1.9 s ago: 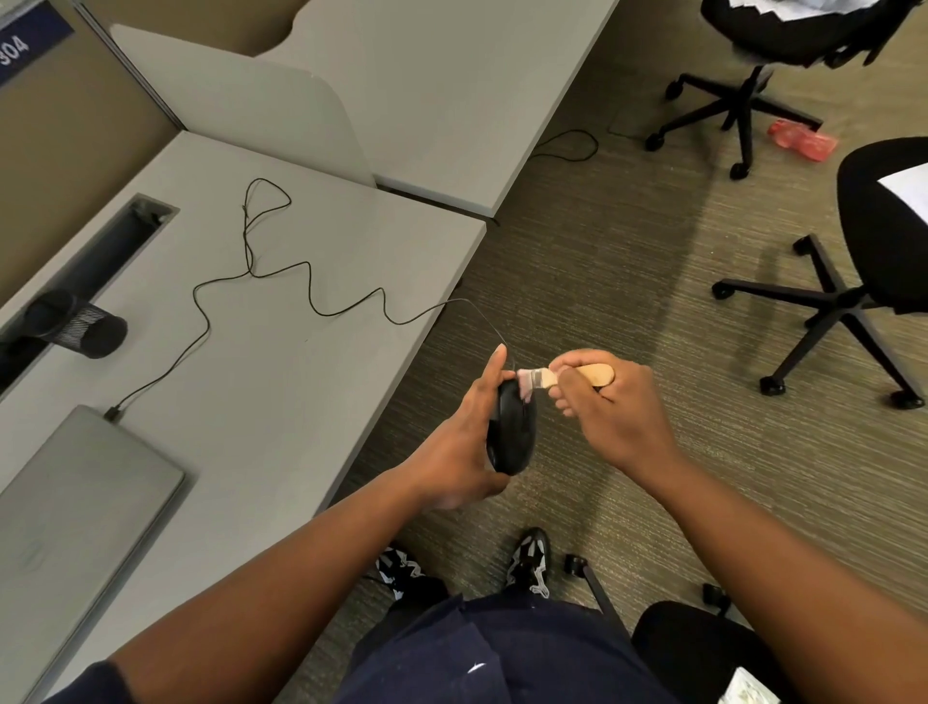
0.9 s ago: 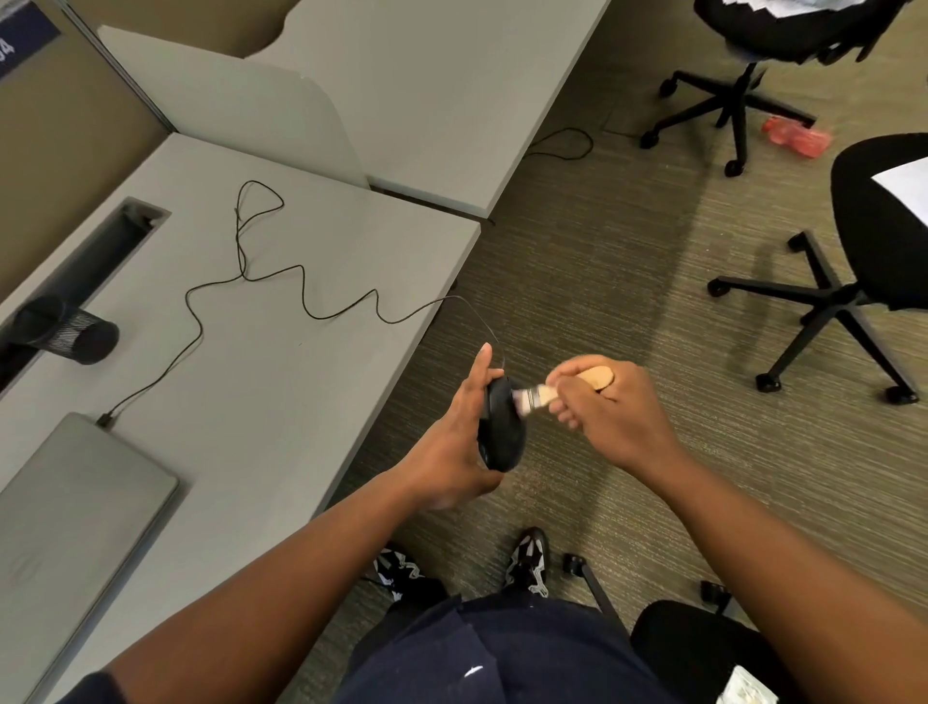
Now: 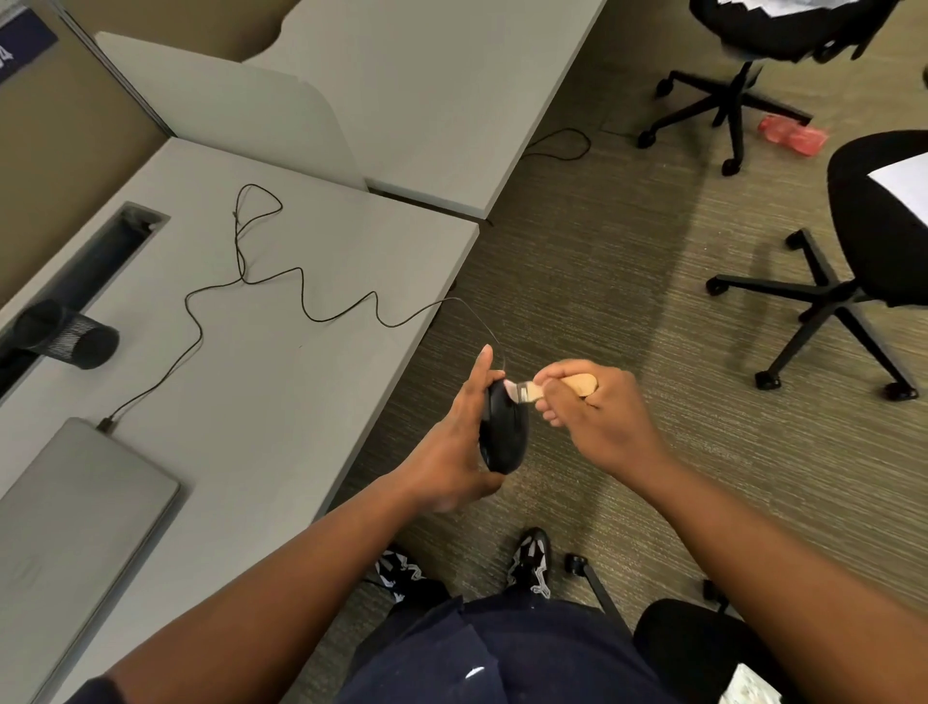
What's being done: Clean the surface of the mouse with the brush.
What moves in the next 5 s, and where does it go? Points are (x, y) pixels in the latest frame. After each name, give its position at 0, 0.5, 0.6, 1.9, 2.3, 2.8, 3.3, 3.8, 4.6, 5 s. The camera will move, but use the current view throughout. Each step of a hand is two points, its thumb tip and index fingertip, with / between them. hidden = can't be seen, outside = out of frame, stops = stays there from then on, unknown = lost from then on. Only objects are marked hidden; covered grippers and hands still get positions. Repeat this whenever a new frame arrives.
small wooden-handled brush: (552, 388) (551, 417) (559, 401) (565, 364) (559, 377) (562, 392) (557, 370) (575, 372) (553, 384) (557, 376)
left hand: (497, 483)/(484, 347) (497, 485)/(480, 352) (497, 487)/(476, 355) (510, 487)/(486, 348) (514, 483)/(486, 346) (508, 480)/(481, 347) (510, 478)/(482, 346) (511, 485)/(473, 342) (518, 481)/(493, 350) (517, 477)/(503, 352)
right hand: (547, 379)/(532, 389) (549, 402)/(529, 409) (558, 392)/(537, 392) (561, 364)/(547, 369) (555, 376)/(538, 383) (558, 381)/(537, 387) (552, 369)/(533, 374) (567, 368)/(557, 346) (549, 390)/(532, 365) (556, 376)/(535, 358)

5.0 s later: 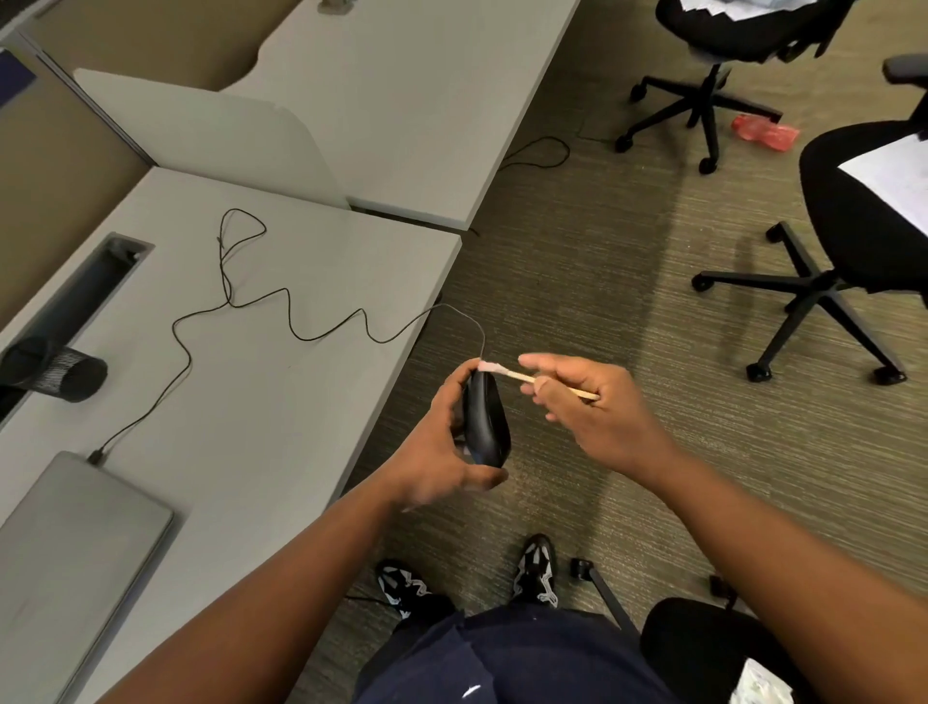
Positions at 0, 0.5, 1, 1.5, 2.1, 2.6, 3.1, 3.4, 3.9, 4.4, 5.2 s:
black wired computer mouse: (486, 420) (476, 411) (476, 410) (482, 416) (486, 418) (487, 415) (478, 410) (477, 406) (472, 400) (487, 410) (483, 418)
small wooden-handled brush: (539, 382) (551, 381) (537, 397) (526, 420) (522, 425) (535, 385) (540, 436) (534, 423) (542, 423) (550, 349) (560, 372)
left hand: (507, 484)/(487, 361) (498, 477)/(482, 356) (496, 474)/(478, 356) (500, 479)/(479, 359) (504, 484)/(483, 362) (509, 478)/(486, 352) (499, 471)/(487, 358) (496, 469)/(485, 354) (505, 464)/(478, 352) (514, 474)/(470, 340) (507, 484)/(473, 350)
right hand: (538, 382)/(517, 365) (548, 389)/(531, 380) (534, 407)/(514, 395) (531, 419)/(516, 434) (527, 430)/(508, 440) (528, 379)/(517, 384) (538, 425)/(525, 438) (529, 424)/(511, 431) (542, 421)/(524, 429) (543, 344)/(532, 344) (555, 366)/(540, 373)

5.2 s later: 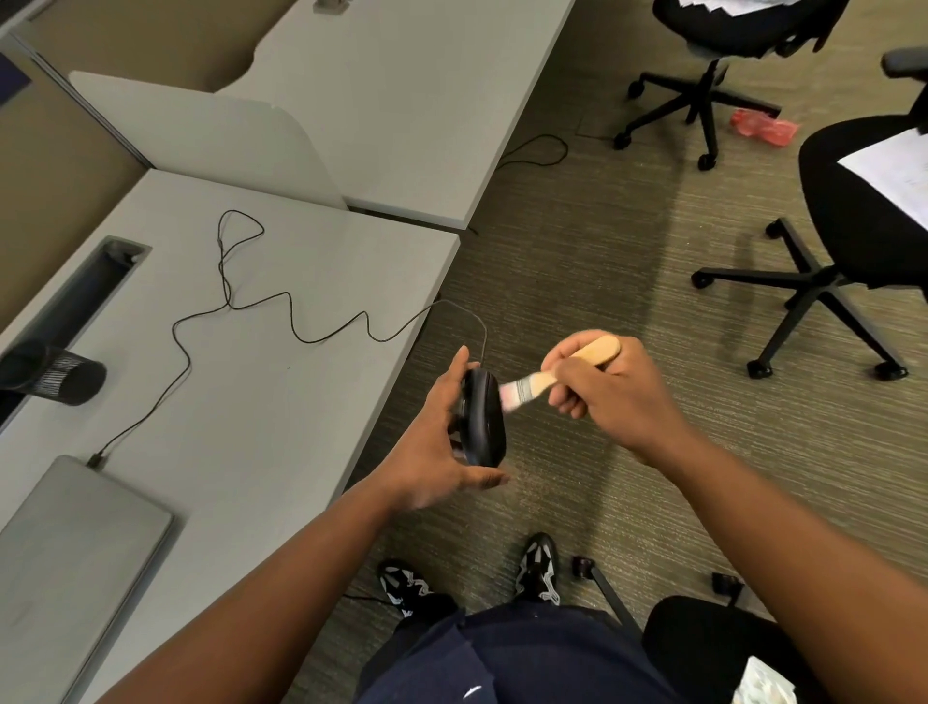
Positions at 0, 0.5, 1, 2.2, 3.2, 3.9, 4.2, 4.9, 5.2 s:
black wired computer mouse: (483, 418) (482, 429) (485, 435) (491, 433) (488, 402) (479, 399) (476, 399) (477, 408) (478, 408)
small wooden-handled brush: (560, 372) (551, 378) (554, 376) (563, 369) (535, 350) (539, 333) (544, 343) (545, 360) (539, 350)
left hand: (508, 484)/(472, 350) (503, 490)/(483, 366) (506, 494)/(479, 366) (485, 480)/(494, 381) (499, 448)/(480, 363) (483, 436)/(471, 365) (483, 435)/(469, 363) (481, 444)/(473, 375) (483, 445)/(476, 375)
right hand: (554, 365)/(539, 373) (538, 364)/(532, 372) (550, 384)/(533, 377) (556, 373)/(537, 371) (526, 356)/(510, 348) (528, 333)/(514, 336) (534, 334)/(521, 342) (539, 357)/(522, 367) (534, 345)/(519, 347)

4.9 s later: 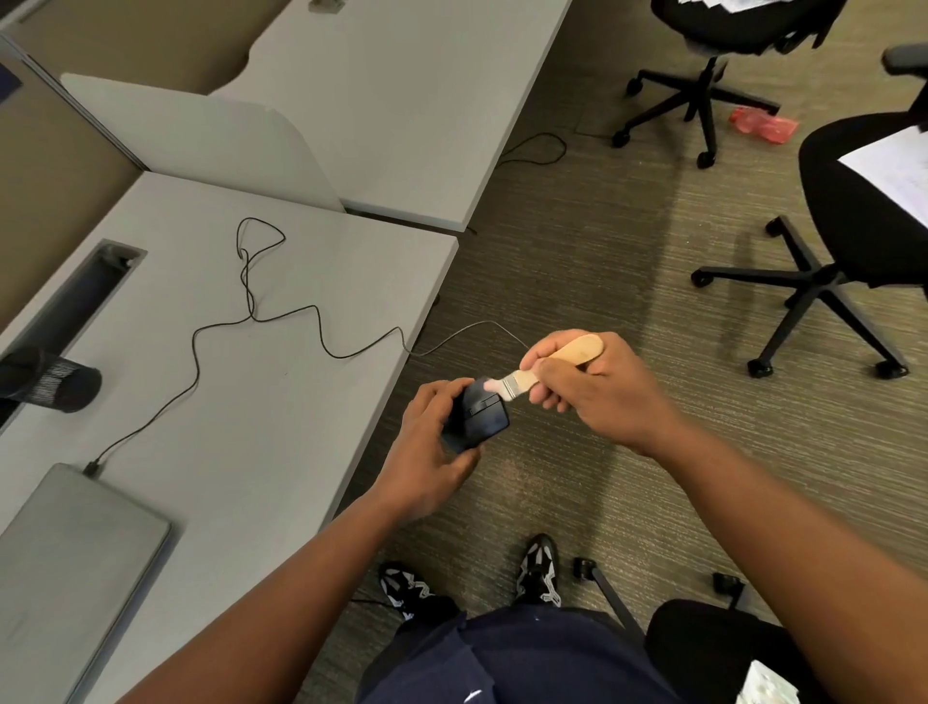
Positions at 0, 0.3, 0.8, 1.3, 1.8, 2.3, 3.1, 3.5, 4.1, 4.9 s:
black wired computer mouse: (477, 415) (477, 415) (478, 410) (478, 411) (478, 411) (482, 419) (483, 425) (489, 427) stops
small wooden-handled brush: (545, 369) (540, 359) (540, 353) (545, 357) (548, 359) (547, 364) (554, 371) (552, 382) (560, 386) (567, 387)
left hand: (481, 451)/(472, 382) (483, 452)/(476, 381) (485, 448)/(478, 377) (483, 448)/(476, 378) (481, 450)/(472, 378) (483, 459)/(479, 384) (476, 462)/(478, 387) (468, 459)/(478, 389) (453, 454)/(473, 400) (449, 454)/(469, 402)
right hand: (540, 365)/(522, 376) (534, 353)/(519, 355) (534, 351)/(519, 350) (539, 350)/(524, 351) (543, 359)/(527, 359) (542, 359)/(527, 359) (544, 372)/(533, 372) (534, 383)/(531, 392) (548, 386)/(541, 396) (557, 388)/(550, 399)

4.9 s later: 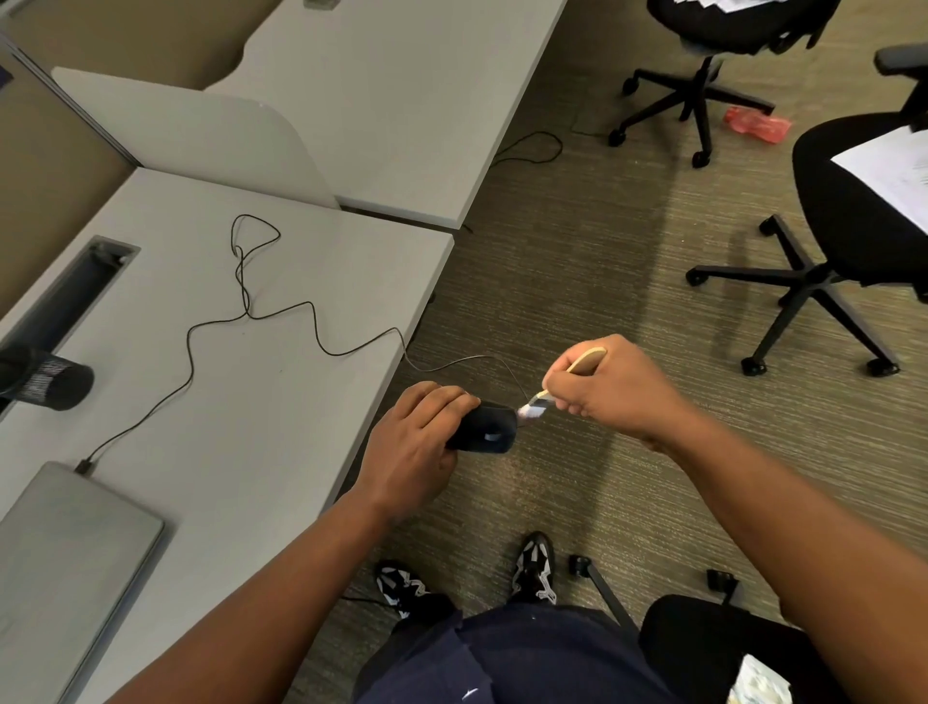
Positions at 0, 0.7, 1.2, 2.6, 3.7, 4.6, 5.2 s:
black wired computer mouse: (481, 428) (476, 421) (468, 408) (468, 402) (464, 404) (455, 405) (449, 404)
small wooden-handled brush: (561, 383) (556, 388) (549, 392) (511, 407) (514, 391) (519, 404) (526, 397)
left hand: (444, 451)/(464, 398) (466, 454)/(460, 386) (473, 446)/(452, 374) (479, 441)/(447, 359) (486, 440)/(442, 352) (477, 445)/(443, 372) (478, 435)/(438, 371)
right hand: (551, 384)/(544, 395) (544, 389)/(545, 401) (541, 398)/(536, 406) (499, 412)/(495, 420) (503, 407)/(498, 398) (515, 408)/(508, 404) (514, 399)/(510, 400)

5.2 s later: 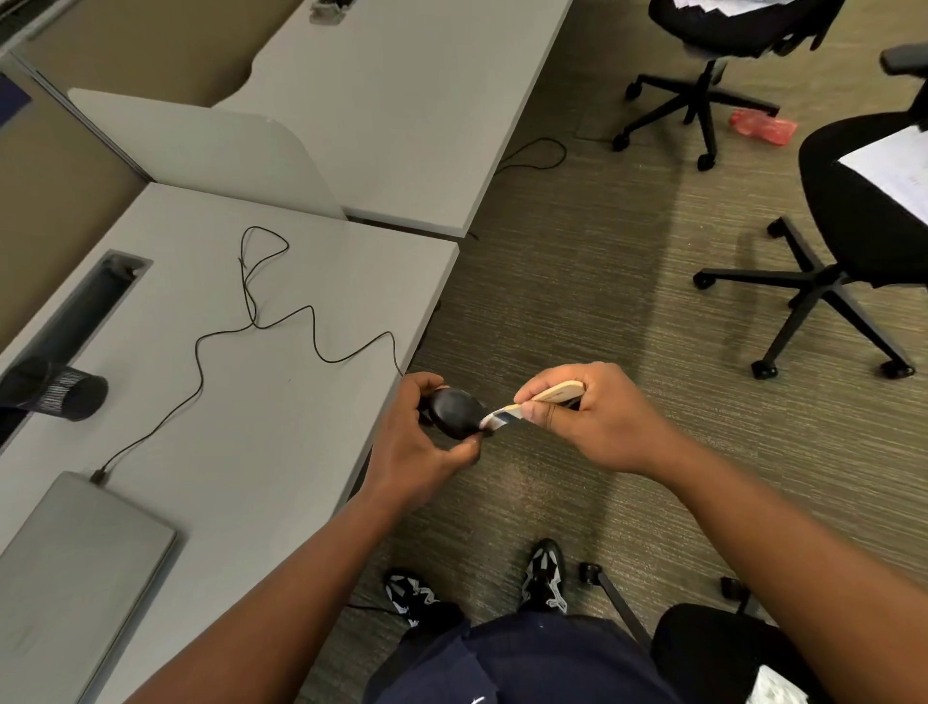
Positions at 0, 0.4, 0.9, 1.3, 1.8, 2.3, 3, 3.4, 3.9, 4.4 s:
black wired computer mouse: (455, 412) (462, 410) (471, 417) (472, 420) (482, 419) (489, 417) (477, 409) (469, 410) stops
small wooden-handled brush: (532, 405) (522, 401) (520, 384) (549, 381) (561, 379) (553, 375) (535, 375) (521, 408) (548, 385) (544, 381)
left hand: (485, 443)/(444, 380) (485, 446)/(453, 379) (479, 456)/(464, 384) (478, 461)/(469, 390) (483, 454)/(476, 393) (491, 453)/(472, 389) (471, 445)/(460, 380) (469, 448)/(451, 382) (464, 450)/(449, 386) (465, 456)/(446, 393)
right hand: (520, 407)/(516, 408) (516, 398)/(512, 400) (514, 382)/(507, 382) (533, 383)/(530, 388) (551, 381)/(544, 388) (541, 368)/(531, 356) (528, 367)/(513, 358) (504, 417)/(497, 410) (528, 393)/(529, 394) (522, 378)/(530, 389)

